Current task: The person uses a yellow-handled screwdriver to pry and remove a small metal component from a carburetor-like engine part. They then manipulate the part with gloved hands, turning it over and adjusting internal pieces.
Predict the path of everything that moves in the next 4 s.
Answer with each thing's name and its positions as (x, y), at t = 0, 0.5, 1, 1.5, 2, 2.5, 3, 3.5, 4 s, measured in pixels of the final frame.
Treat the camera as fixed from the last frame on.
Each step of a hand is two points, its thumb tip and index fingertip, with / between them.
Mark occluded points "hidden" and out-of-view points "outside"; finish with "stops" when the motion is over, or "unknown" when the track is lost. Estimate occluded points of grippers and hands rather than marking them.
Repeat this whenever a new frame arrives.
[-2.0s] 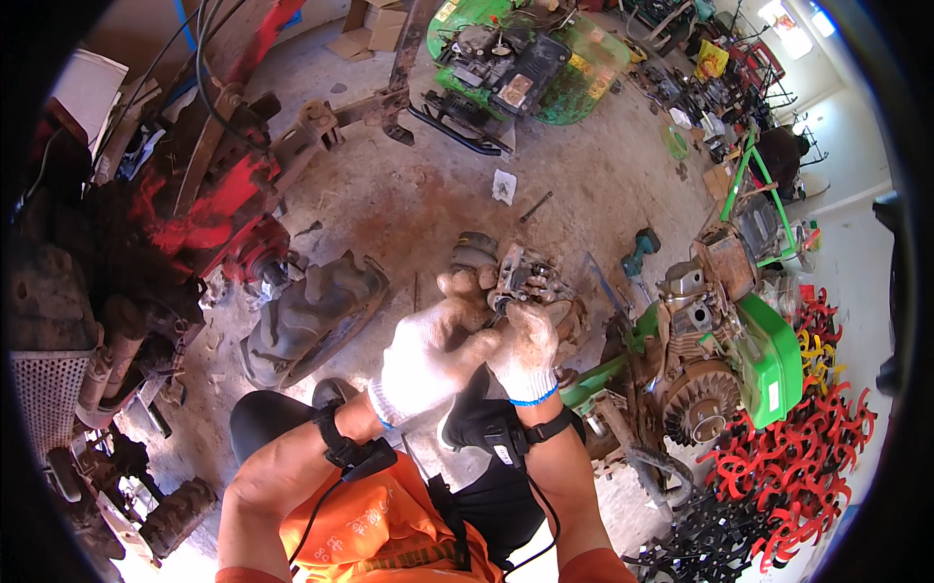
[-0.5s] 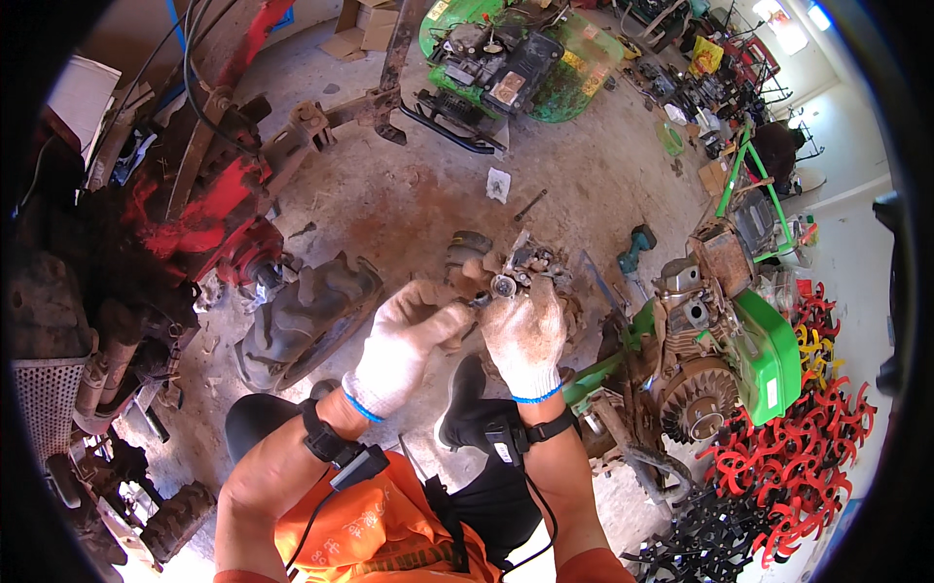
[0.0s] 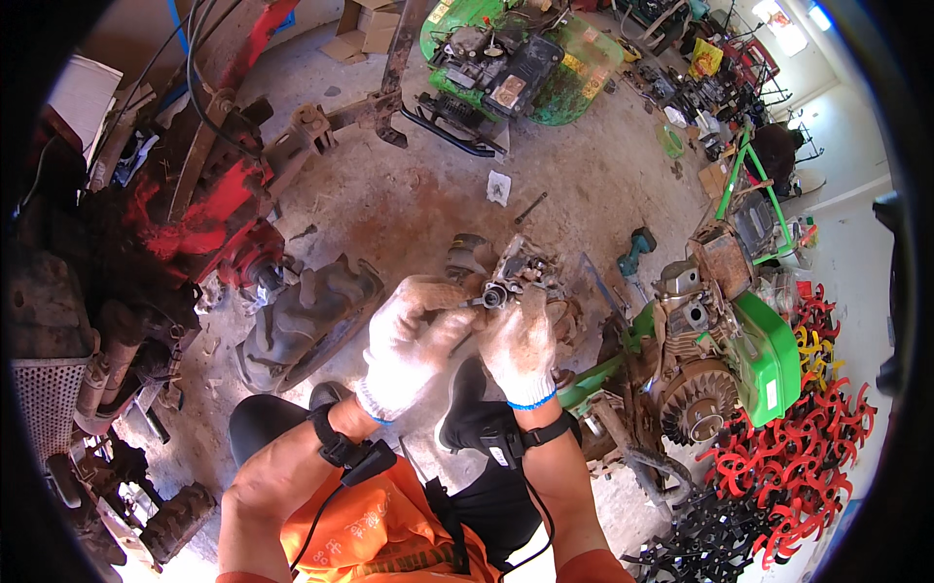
left hand: (465, 320)/(462, 303) (465, 320)/(459, 307) (453, 290)/(449, 283) (462, 318)/(466, 305) (455, 309)/(453, 303) (466, 323)/(464, 313) (462, 318)/(463, 315) (468, 317)/(469, 320) (465, 317)/(470, 309)
right hand: (476, 301)/(479, 280) (493, 303)/(493, 266) (514, 306)/(511, 265) (482, 293)/(482, 261) (483, 299)/(486, 268) (489, 296)/(489, 261) (530, 307)/(495, 271) (525, 306)/(505, 290) (491, 303)/(488, 271)

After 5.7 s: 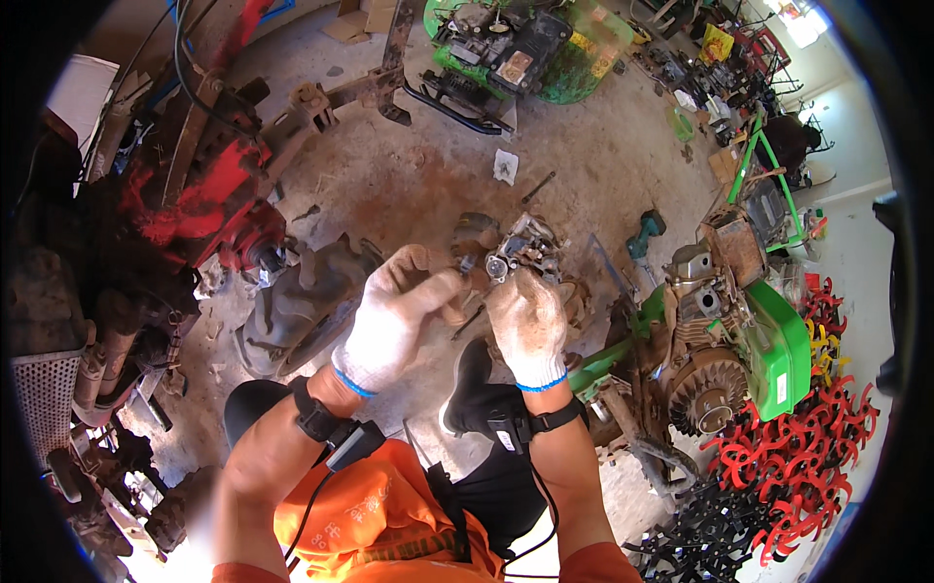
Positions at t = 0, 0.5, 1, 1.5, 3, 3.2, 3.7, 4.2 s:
small metal wrench: (457, 268) (462, 282) (461, 274) (456, 272) (476, 284) (499, 288) hidden hidden
left hand: (461, 285)/(460, 270) (446, 271)/(461, 291) (442, 260)/(451, 295) (434, 261)/(445, 288) (457, 273)/(474, 284) (469, 285)/(482, 292) (492, 311)/(490, 295) (475, 300)/(480, 301)
right hand: (529, 275)/(522, 286) (511, 277)/(505, 230) (523, 283)/(511, 237) (500, 282)/(500, 242) (493, 282)/(492, 245) (530, 281)/(512, 250) (531, 283)/(505, 245) (493, 285)/(486, 240)

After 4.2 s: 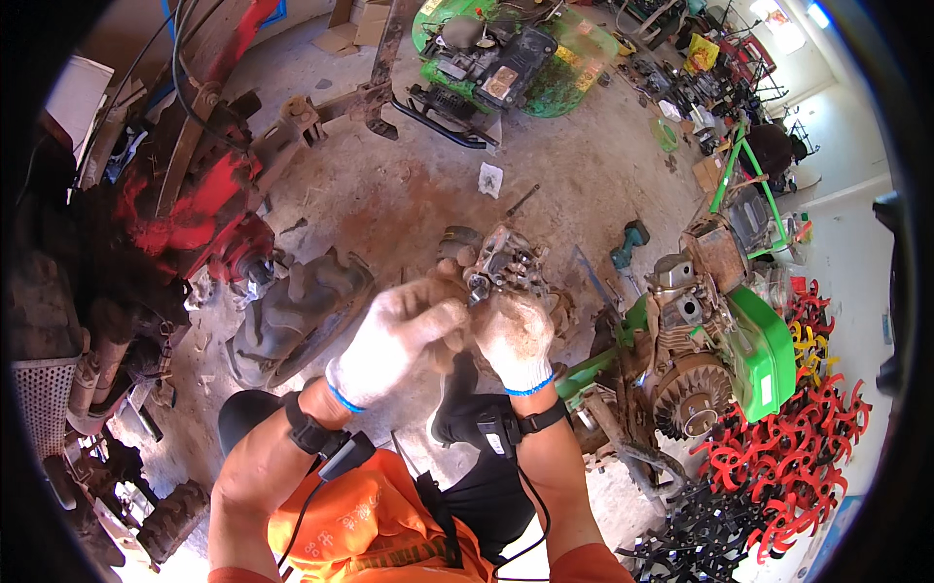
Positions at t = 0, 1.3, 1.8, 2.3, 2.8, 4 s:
metal carburetor: (508, 265) (508, 267) (507, 267) (500, 267) (489, 260) (502, 267)
left hand: (460, 312)/(465, 313) (466, 315)/(466, 312) (469, 304)/(479, 320) (461, 305)/(463, 312) (446, 290)/(448, 289) (474, 311)/(471, 331)
right hand: (477, 297)/(471, 254) (486, 292)/(475, 262) (489, 292)/(476, 258) (487, 293)/(477, 281) (483, 293)/(479, 286) (499, 293)/(474, 250)

